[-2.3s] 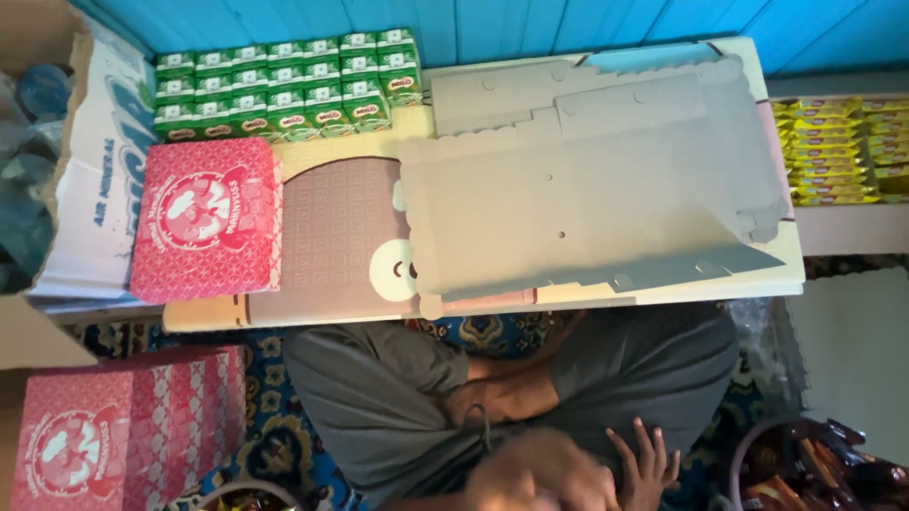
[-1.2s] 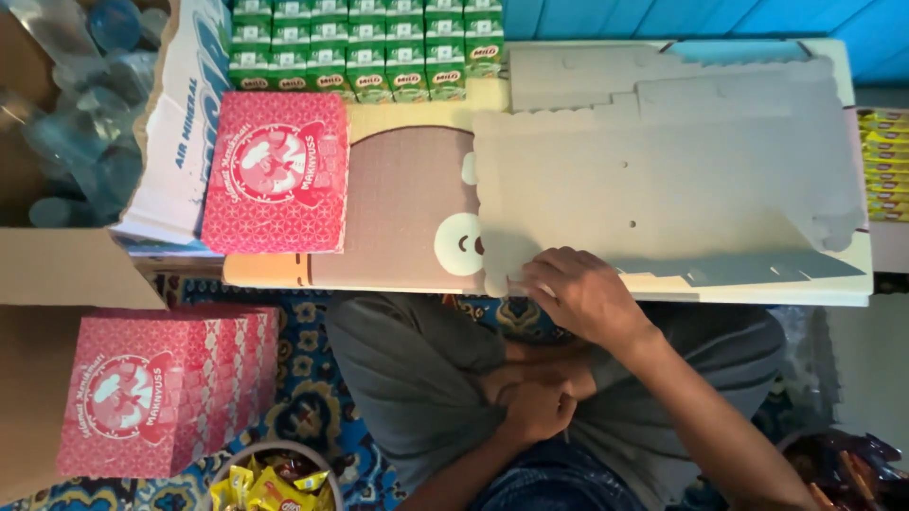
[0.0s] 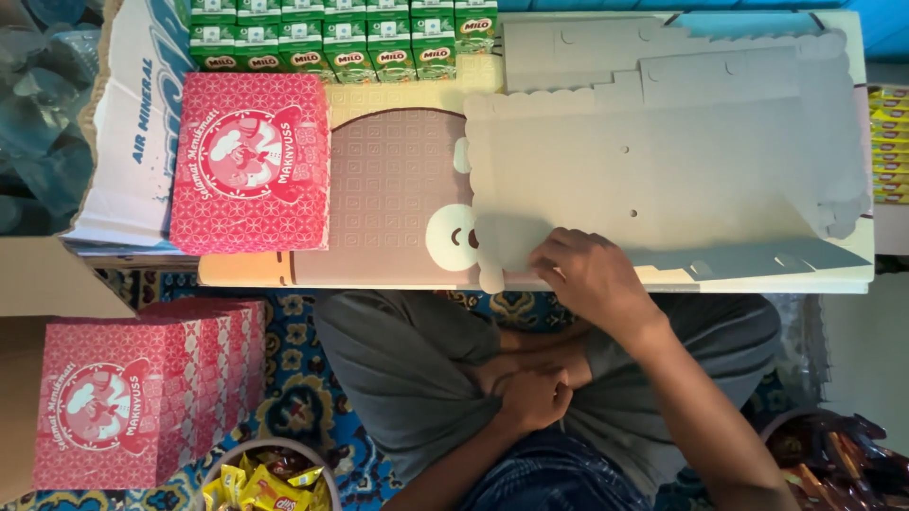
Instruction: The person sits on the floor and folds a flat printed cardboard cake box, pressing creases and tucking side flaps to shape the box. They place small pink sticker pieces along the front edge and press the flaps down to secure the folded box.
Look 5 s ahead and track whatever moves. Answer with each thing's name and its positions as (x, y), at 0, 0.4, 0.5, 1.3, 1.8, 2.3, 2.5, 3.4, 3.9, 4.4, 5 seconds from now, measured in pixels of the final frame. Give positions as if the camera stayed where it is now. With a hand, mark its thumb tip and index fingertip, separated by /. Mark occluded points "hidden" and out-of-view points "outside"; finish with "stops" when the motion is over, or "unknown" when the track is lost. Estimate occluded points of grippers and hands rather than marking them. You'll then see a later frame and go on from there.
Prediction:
left hand: (562, 387)/(557, 385) (565, 391)/(561, 389) (569, 398)/(568, 397) (583, 408)/(576, 407) stops
right hand: (544, 270)/(540, 264) (561, 273)/(552, 259) (572, 271)/(565, 258) (595, 258)/(592, 257) (605, 259)/(596, 255) (602, 257)/(597, 253) (604, 261)/(595, 255) (565, 261)/(565, 259) (552, 265)/(546, 259) (534, 273)/(530, 263) (514, 271)/(510, 264)

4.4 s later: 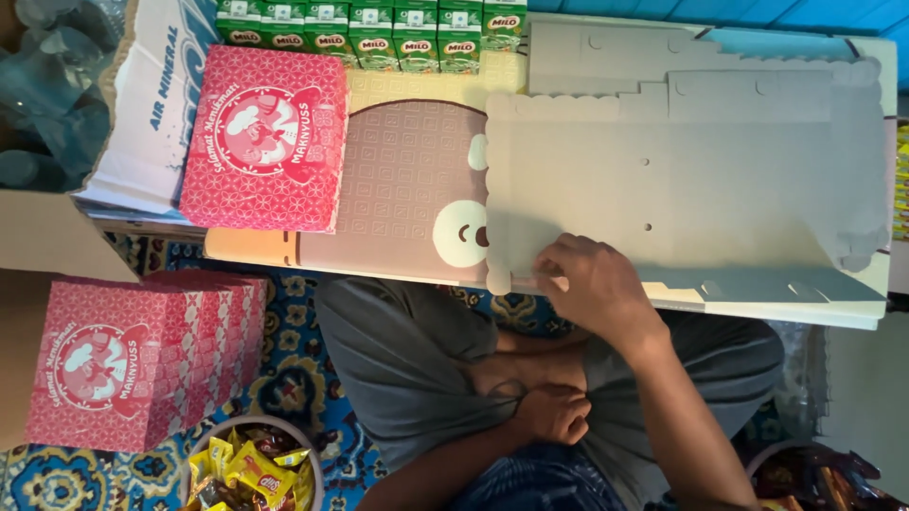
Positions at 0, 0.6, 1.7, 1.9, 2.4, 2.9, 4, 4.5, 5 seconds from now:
left hand: (582, 415)/(575, 416) (582, 414)/(574, 416) (579, 419)/(571, 420) (580, 419)/(573, 418) (581, 417)/(573, 417) (581, 415)/(573, 415) (580, 416)/(574, 414) (579, 418)/(572, 418) (552, 404)/(557, 403)
right hand: (547, 277)/(544, 267) (527, 273)/(524, 266) (538, 280)/(532, 263) (554, 273)/(551, 263) (593, 279)/(585, 260) (607, 276)/(600, 257) (621, 269)/(619, 259) (619, 262)/(620, 253) (579, 249)/(590, 190)

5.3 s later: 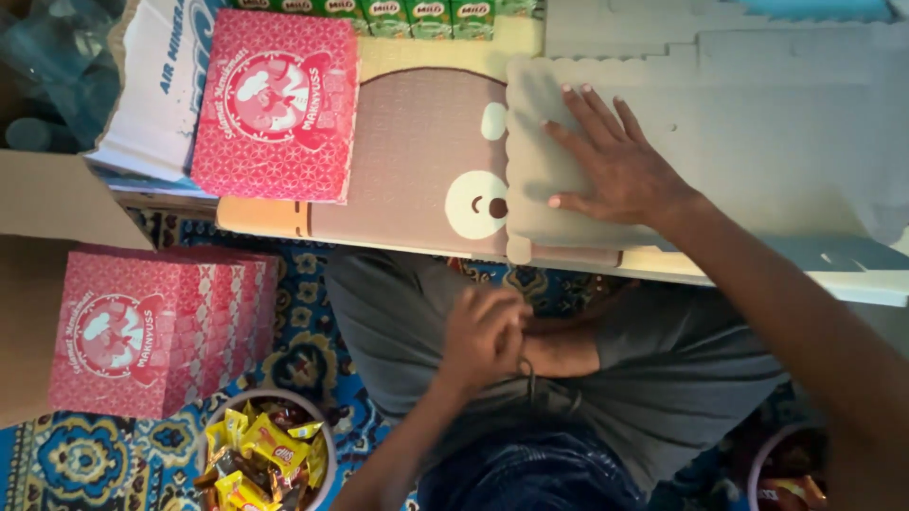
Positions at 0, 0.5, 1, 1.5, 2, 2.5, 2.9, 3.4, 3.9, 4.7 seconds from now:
left hand: (519, 321)/(528, 309) (527, 261)/(529, 235) (524, 232)/(533, 226) (530, 229)/(534, 224) (521, 245)/(528, 238) (525, 244)/(528, 239) (525, 242)/(531, 236) (527, 240)/(530, 235) (526, 237)/(532, 229) (520, 235)/(529, 221)
right hand: (558, 201)/(550, 123) (552, 207)/(542, 136) stops

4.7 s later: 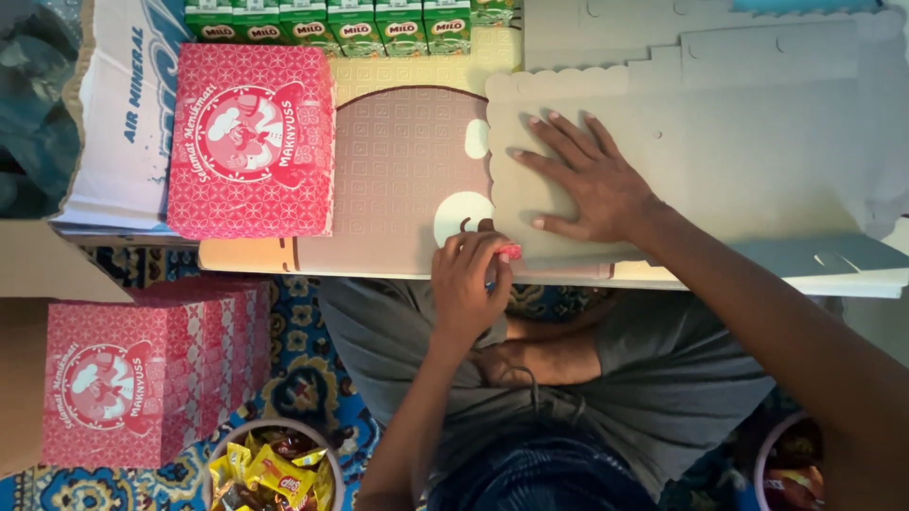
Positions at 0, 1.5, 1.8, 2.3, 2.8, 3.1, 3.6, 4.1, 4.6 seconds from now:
flat unfolded cardboard cake box: (700, 159) (714, 163) (718, 162) (710, 162) (715, 163) stops
left hand: (505, 257)/(513, 241) (516, 261)/(521, 255) (526, 276)/(538, 256) (535, 260)/(551, 250) (549, 252)/(555, 241) (587, 281)/(593, 254) (593, 254)/(600, 238) (589, 250)/(600, 239) (591, 304)/(604, 259)
right hand: (531, 224)/(519, 156) (653, 424)/(650, 395) (652, 423)/(650, 395) (651, 424)/(648, 398) stops

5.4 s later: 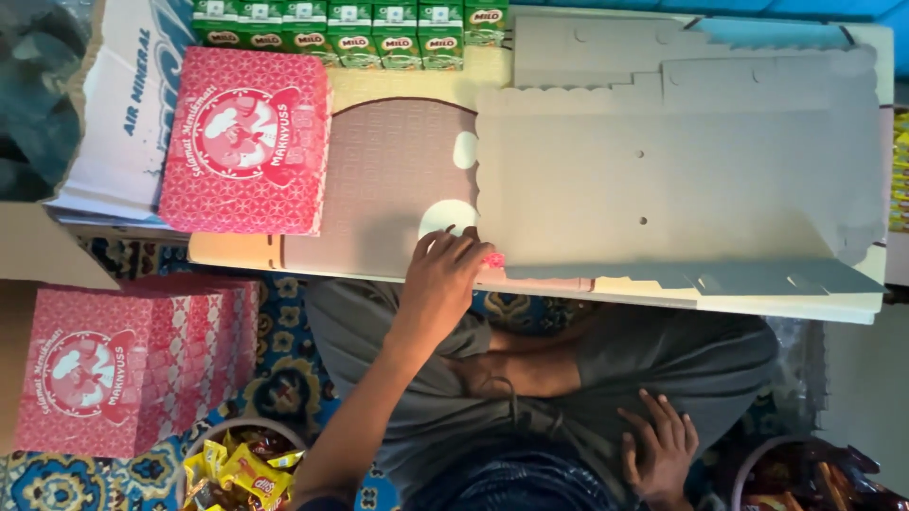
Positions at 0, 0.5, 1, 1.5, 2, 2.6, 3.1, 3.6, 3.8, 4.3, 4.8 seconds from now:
flat unfolded cardboard cake box: (680, 182) (670, 179) (667, 173) (663, 164) (668, 164) (674, 164) (672, 167) (669, 169) (667, 170) (662, 164) (653, 156)
left hand: (472, 269)/(491, 250) (483, 294)/(484, 271) (484, 291)/(476, 264) (467, 220)/(447, 177) (479, 184)/(461, 132) (504, 187)/(496, 130) (496, 148)/(491, 101) (493, 138)/(474, 80) (480, 119)/(455, 59) (457, 108)/(461, 87) (454, 107)/(458, 88)
right hand: (627, 437)/(626, 411) (617, 425)/(616, 404) (500, 263)/(497, 221) (491, 181)/(507, 115) (487, 180)/(502, 114) (487, 179)/(499, 115) stops

